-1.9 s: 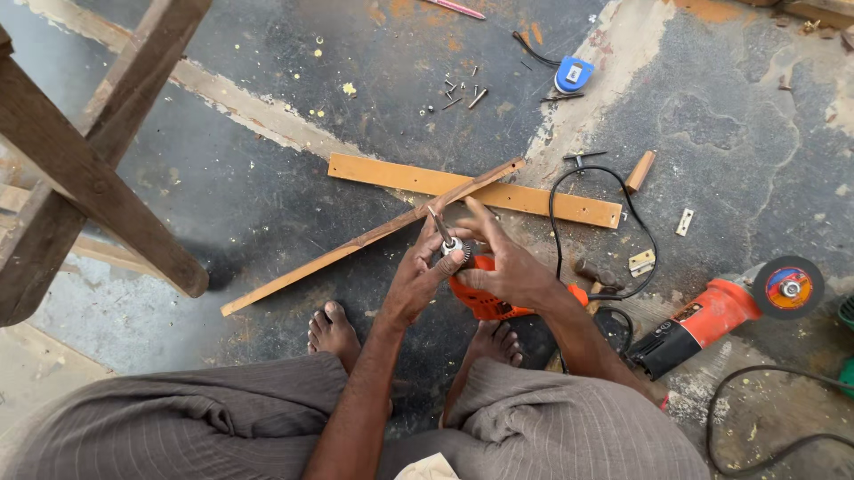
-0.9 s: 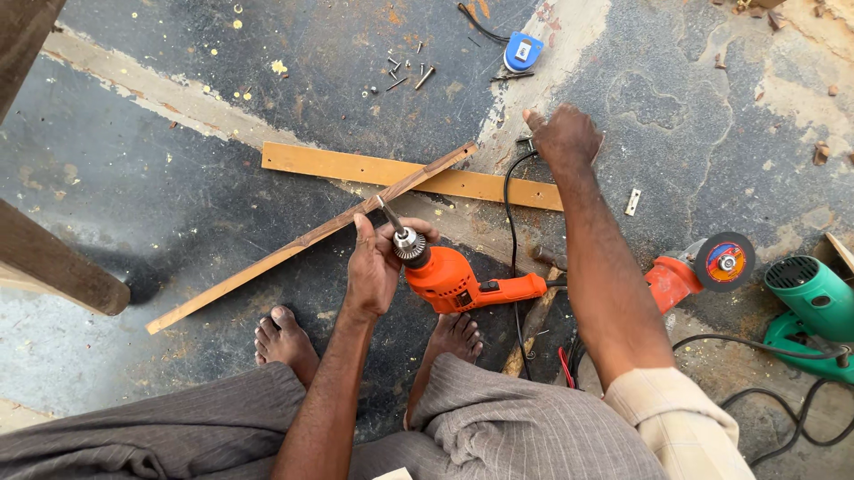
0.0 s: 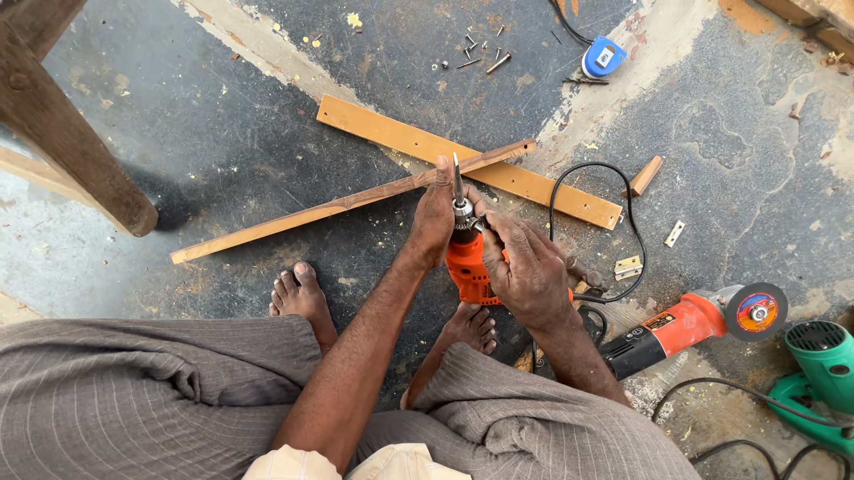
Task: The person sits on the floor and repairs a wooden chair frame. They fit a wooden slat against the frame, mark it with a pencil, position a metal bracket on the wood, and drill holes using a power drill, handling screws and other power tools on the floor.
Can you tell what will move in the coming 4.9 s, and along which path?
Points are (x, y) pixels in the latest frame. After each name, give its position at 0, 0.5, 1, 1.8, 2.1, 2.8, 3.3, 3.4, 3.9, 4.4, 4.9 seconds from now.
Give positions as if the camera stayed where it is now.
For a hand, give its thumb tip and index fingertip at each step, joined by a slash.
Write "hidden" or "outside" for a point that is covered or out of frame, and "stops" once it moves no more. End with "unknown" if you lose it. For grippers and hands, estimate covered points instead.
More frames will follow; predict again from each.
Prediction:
orange power drill: (470, 269) (470, 278) (434, 279) (449, 276) (521, 249) (614, 266) (588, 218) (574, 206) (554, 189) (543, 179) (549, 185)
T-shaped chuck key: (483, 227) (460, 223) (441, 219) (575, 129) (630, 67) stops
dark-grained wooden armrest slat: (352, 201) (352, 201) (352, 201) (352, 201) (352, 201) (292, 237) (289, 243) (293, 243) (290, 245) (287, 245) (283, 244)
left hand: (437, 163)/(477, 212) (455, 180)/(475, 196) (387, 177)/(423, 192) (435, 190)/(432, 205) (495, 65)/(489, 107) (340, 238)/(332, 225) (353, 239)/(345, 233) (352, 242)/(345, 236) (349, 247)/(342, 236) (345, 246)/(339, 235) (341, 246)/(337, 232)
right hand: (487, 238)/(492, 216) (430, 213)/(432, 182) (443, 201)/(435, 210) (583, 121)/(645, 104) (539, 295)/(565, 267) (636, 355)/(674, 279) (608, 298)/(666, 231) (585, 292)/(643, 218) (577, 281)/(625, 194) (576, 271)/(613, 175) (569, 274)/(617, 187)

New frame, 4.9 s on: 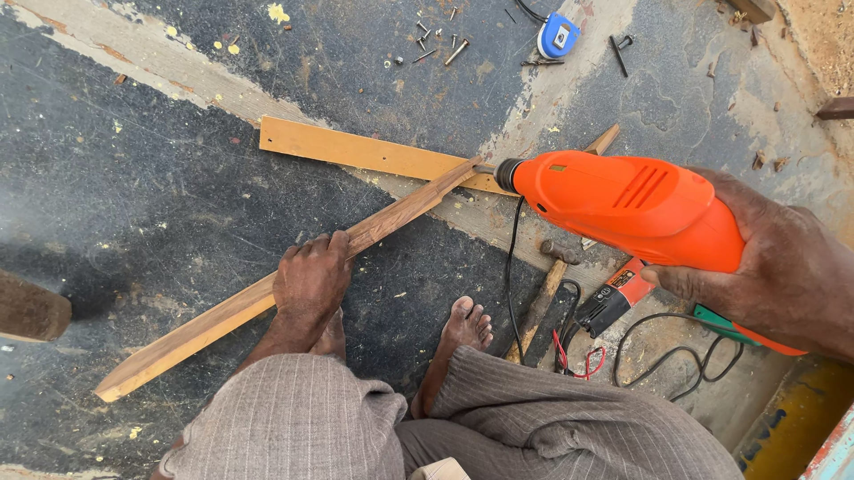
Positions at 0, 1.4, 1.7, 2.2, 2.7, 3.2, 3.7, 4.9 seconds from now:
orange power drill: (630, 207) (627, 211) (631, 204) (618, 208) (739, 214) (657, 180) (669, 166) (669, 166)
dark-grained wooden armrest slat: (296, 275) (291, 275) (288, 274) (288, 275) (288, 267) (271, 257) stops
long metal bolt: (456, 52) (456, 52) (456, 52) (456, 52) (456, 52) (456, 52) (434, 52) (435, 143)
left hand: (347, 259)/(338, 245) (343, 259)/(333, 245) (342, 260)/(331, 251) (340, 260)/(329, 252) (343, 257)/(322, 237) (338, 244)/(342, 193) (337, 234)/(337, 183) (350, 218)/(347, 177)
right hand: (641, 275)/(660, 189) (641, 287)/(667, 208) (642, 278)/(668, 205) (628, 280)/(649, 187) (755, 276)/(725, 252) (665, 202)/(636, 181) (426, 47)/(445, 59) (430, 147)/(438, 124)

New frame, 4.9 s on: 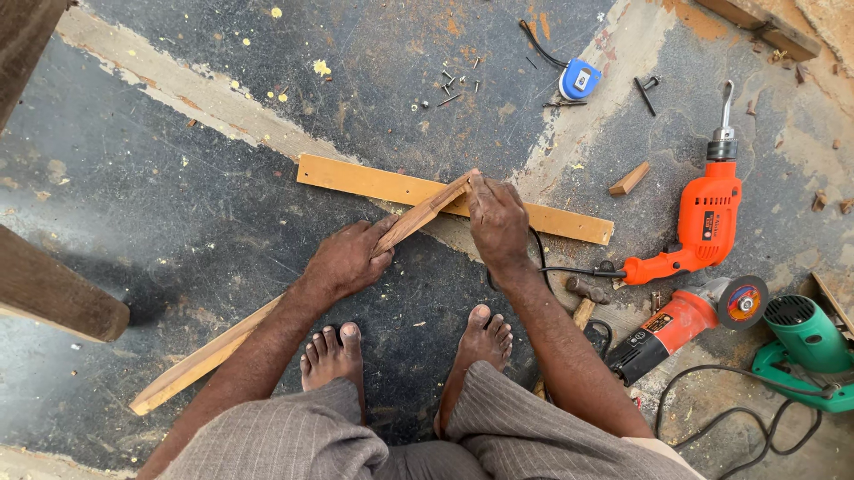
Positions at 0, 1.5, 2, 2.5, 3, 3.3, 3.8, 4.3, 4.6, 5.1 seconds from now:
dark-grained wooden armrest slat: (314, 283) (448, 266) (317, 268) hidden hidden hidden outside outside outside outside
long metal bolt: (471, 185) (512, 219) (396, 141) hidden hidden hidden hidden hidden hidden outside
left hand: (390, 253)/(389, 215) (496, 260)/(478, 167) (254, 354)/(221, 304) (297, 274)/(253, 243) (290, 103)/(246, 96) (282, 146)/(270, 138) (217, 227)/(205, 203) (96, 241)/(93, 210) (46, 254)/(50, 216) (6, 252)/(25, 210)
right hand: (467, 189)/(475, 168) (533, 234)/(516, 195) (439, 128)/(424, 91) unknown

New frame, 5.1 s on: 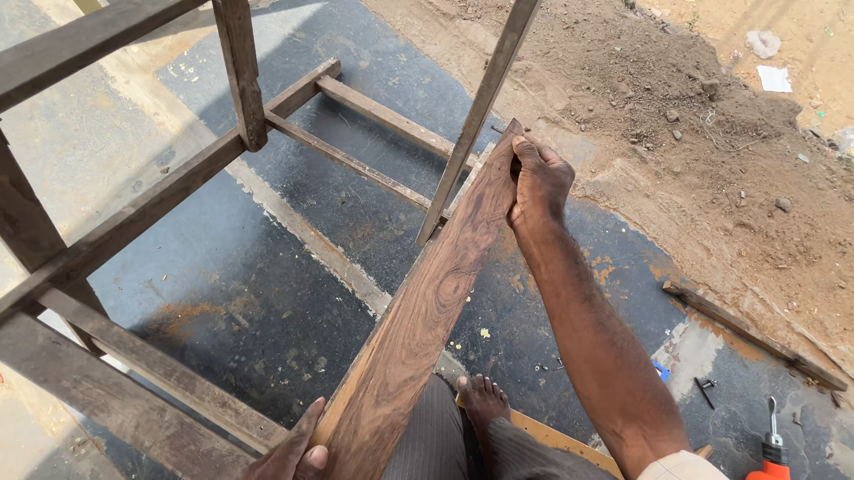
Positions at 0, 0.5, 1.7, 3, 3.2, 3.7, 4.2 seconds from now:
dark-grained wooden armrest slat: (424, 304) (404, 294) (406, 284) (393, 285) (401, 277) (391, 314) (375, 344)
left hand: (314, 434)/(307, 398) (296, 434)/(298, 407) (467, 108)/(447, 138) (399, 249)/(361, 201) (390, 398)/(332, 290) (402, 387)/(340, 292) (380, 334)/(344, 310)
right hand: (517, 136)/(512, 130) (487, 140)/(484, 133) (471, 160)/(473, 139) (472, 219)/(463, 214) (492, 278)/(484, 273) (546, 347)/(539, 339) (507, 202)/(502, 179)

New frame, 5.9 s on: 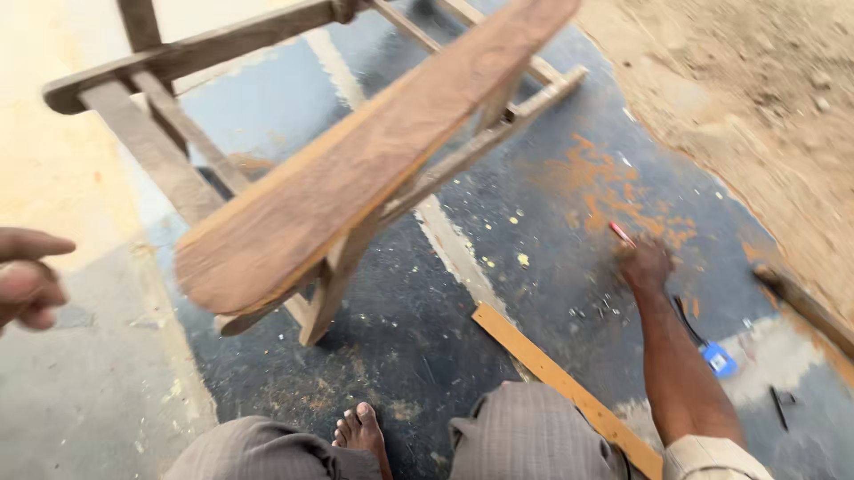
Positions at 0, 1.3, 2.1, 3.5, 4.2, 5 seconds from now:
dark-grained wooden armrest slat: (367, 157) (367, 157) (367, 157) (402, 156) (401, 144) (446, 147)
red and pink pen: (623, 236) outside outside hidden (377, 62) (378, 61)
right hand: (619, 231)/(644, 221) outside outside (476, 54)/(458, 101) (451, 55)/(425, 101) (451, 62)/(426, 97)

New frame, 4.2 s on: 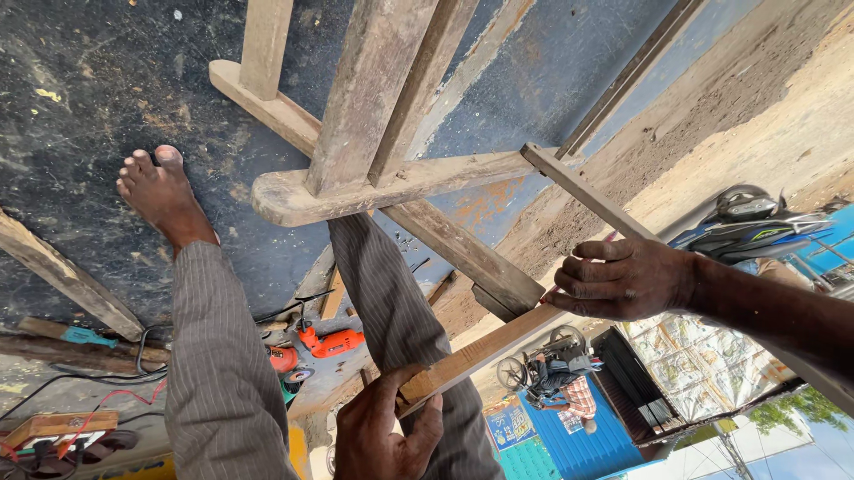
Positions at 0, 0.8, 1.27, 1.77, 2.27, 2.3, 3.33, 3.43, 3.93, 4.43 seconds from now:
dark-grained wooden armrest slat: (514, 333) (512, 333) (512, 333) (546, 334) (527, 317) (531, 320) (542, 201) (542, 185) (606, 122) (547, 95)
red and pink pen: (576, 269) (577, 266) (578, 272) (613, 239) (453, 379) (449, 374) (527, 214) (486, 220) (424, 207) (406, 167)
left hand: (435, 398)/(415, 368) (433, 400)/(413, 370) (437, 395)/(419, 369) (468, 438)/(445, 417) (454, 322)/(482, 291) (458, 323)/(486, 291) (471, 276)/(507, 246) (485, 277)/(507, 246) (506, 292)/(502, 204) (507, 285)/(479, 170)
right hand: (572, 299)/(542, 293) (567, 298)/(545, 289) (566, 302)/(544, 293) (625, 234)/(620, 219) (448, 376)/(438, 373) (449, 365)/(441, 358) (530, 223)/(520, 214) (503, 225)/(488, 213) (419, 213)/(418, 199) (394, 189)/(394, 165)

